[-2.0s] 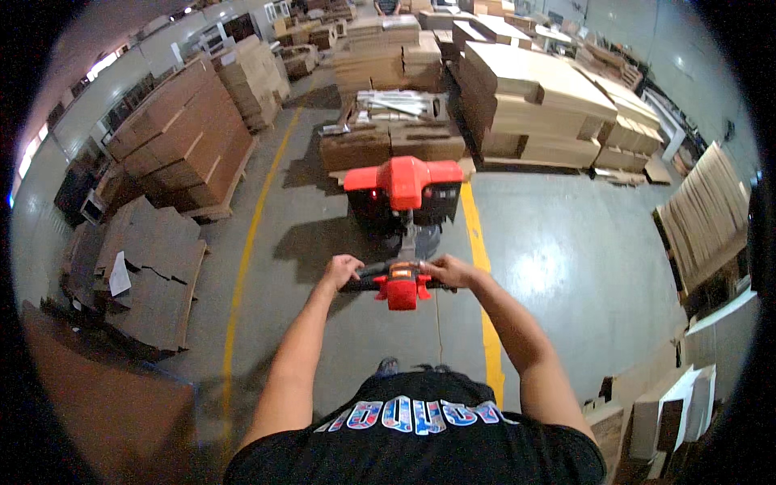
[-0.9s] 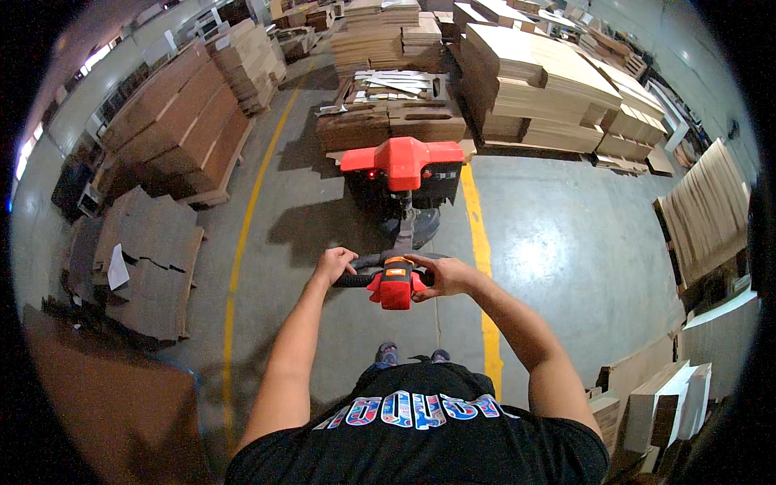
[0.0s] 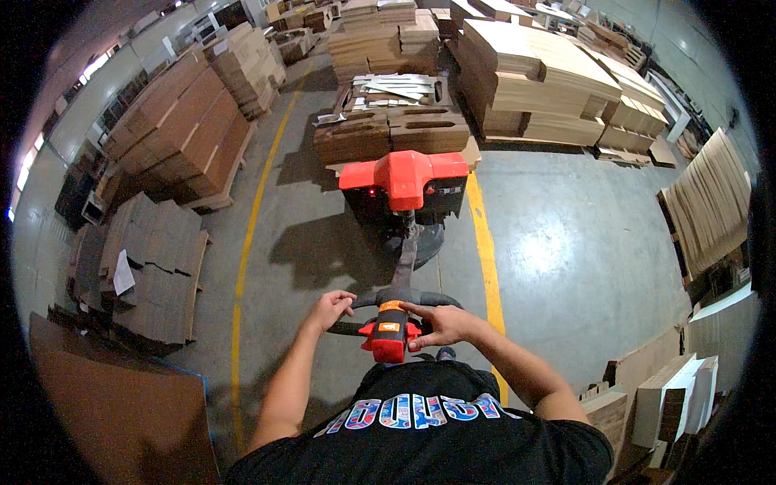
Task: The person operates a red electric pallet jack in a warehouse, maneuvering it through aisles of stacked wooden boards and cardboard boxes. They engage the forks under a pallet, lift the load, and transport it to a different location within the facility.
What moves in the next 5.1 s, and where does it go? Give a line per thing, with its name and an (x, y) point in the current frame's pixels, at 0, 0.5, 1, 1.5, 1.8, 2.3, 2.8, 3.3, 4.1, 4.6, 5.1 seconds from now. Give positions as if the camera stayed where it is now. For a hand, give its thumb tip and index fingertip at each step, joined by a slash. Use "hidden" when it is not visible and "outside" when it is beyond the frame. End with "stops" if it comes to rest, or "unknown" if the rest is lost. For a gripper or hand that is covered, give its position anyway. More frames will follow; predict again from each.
red electric pallet jack: (404, 190) (400, 185) (424, 184) (433, 181) (439, 185) (437, 187) (428, 194) (422, 193) (417, 193) (411, 193) (409, 195)
pallet of cut wooden panels and white strips: (392, 116) (388, 106) (421, 106) (433, 104) (439, 110) (437, 115) (425, 123) (417, 123) (410, 123) (403, 126) (400, 127)
left hand: (350, 299)/(354, 298) (364, 306)/(355, 297) (383, 304)/(374, 296) (387, 296)/(380, 293) (395, 298)/(387, 290) (396, 297)/(388, 290) (388, 296)/(381, 289) (385, 296)/(377, 288) (380, 295)/(375, 289) stops
right hand: (412, 349)/(404, 301) (412, 346)/(404, 309) (436, 347)/(426, 310) (441, 344)/(431, 306) (444, 333)/(435, 300) (443, 320)/(434, 300) (433, 330)/(428, 301) (426, 331)/(422, 300) (422, 332)/(419, 300) stops

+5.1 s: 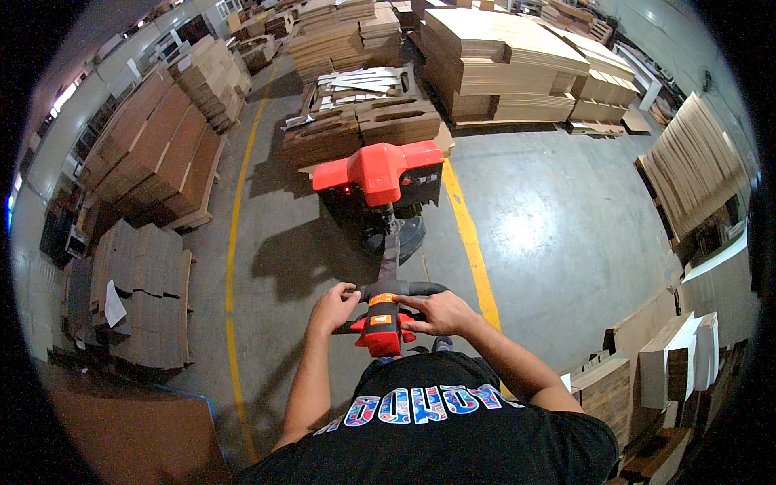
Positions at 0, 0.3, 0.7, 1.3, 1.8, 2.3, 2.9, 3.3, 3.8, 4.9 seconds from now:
red electric pallet jack: (380, 182) (378, 182) (378, 181) (376, 180) (374, 172) (367, 159) (347, 95) (341, 64) (328, 55) (265, 82)
pallet of cut wooden panels and white strips: (361, 110) (360, 110) (360, 109) (357, 109) (354, 100) (349, 91) (335, 55) (332, 37) (319, 30) (259, 63)
left hand: (357, 293)/(351, 286) (357, 293)/(351, 286) (356, 293)/(350, 286) (355, 293)/(348, 286) (350, 290)/(344, 283) (341, 259)/(338, 257) (325, 155)/(325, 158) (324, 107)/(324, 110) (311, 93)/(311, 94) (246, 117)/(246, 117)
right hand: (404, 328)/(397, 295) (402, 329)/(396, 294) (402, 328)/(396, 295) (400, 320)/(394, 295) (397, 316)/(391, 293) (391, 279)/(385, 263) (366, 160)/(366, 155) (356, 105)/(357, 108) (344, 91)/(346, 95) (266, 116)/(273, 117)

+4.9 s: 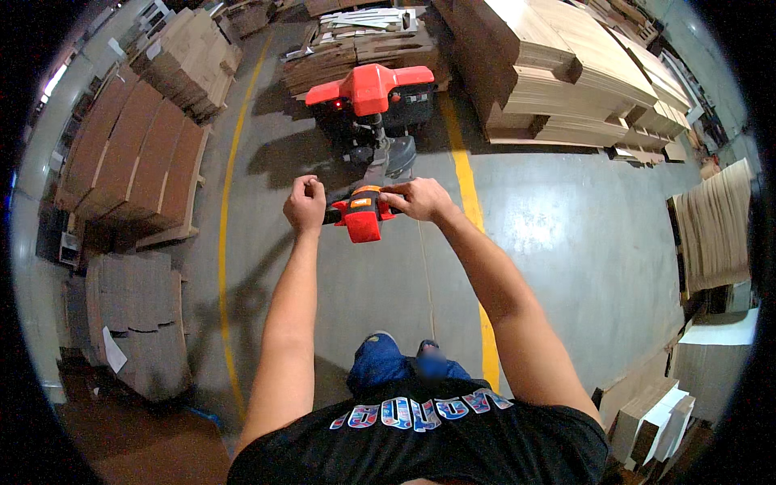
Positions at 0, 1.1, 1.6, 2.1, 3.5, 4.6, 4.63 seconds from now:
red electric pallet jack: (371, 99) outside outside outside outside (382, 9) (396, 10)
pallet of cut wooden panels and white strips: (360, 46) outside outside outside outside outside outside
left hand: (315, 177)/(313, 176) (315, 24)/(303, 46) (307, 4)/(296, 20) (291, 7)/(282, 23) (193, 66)/(189, 80) (334, 139)/(323, 148) (344, 142)/(332, 153)
right hand: (383, 199)/(387, 192) outside/(449, 8) outside/(412, 6) outside (196, 50)/(225, 34) (418, 150)/(424, 135) (431, 156)/(437, 141)

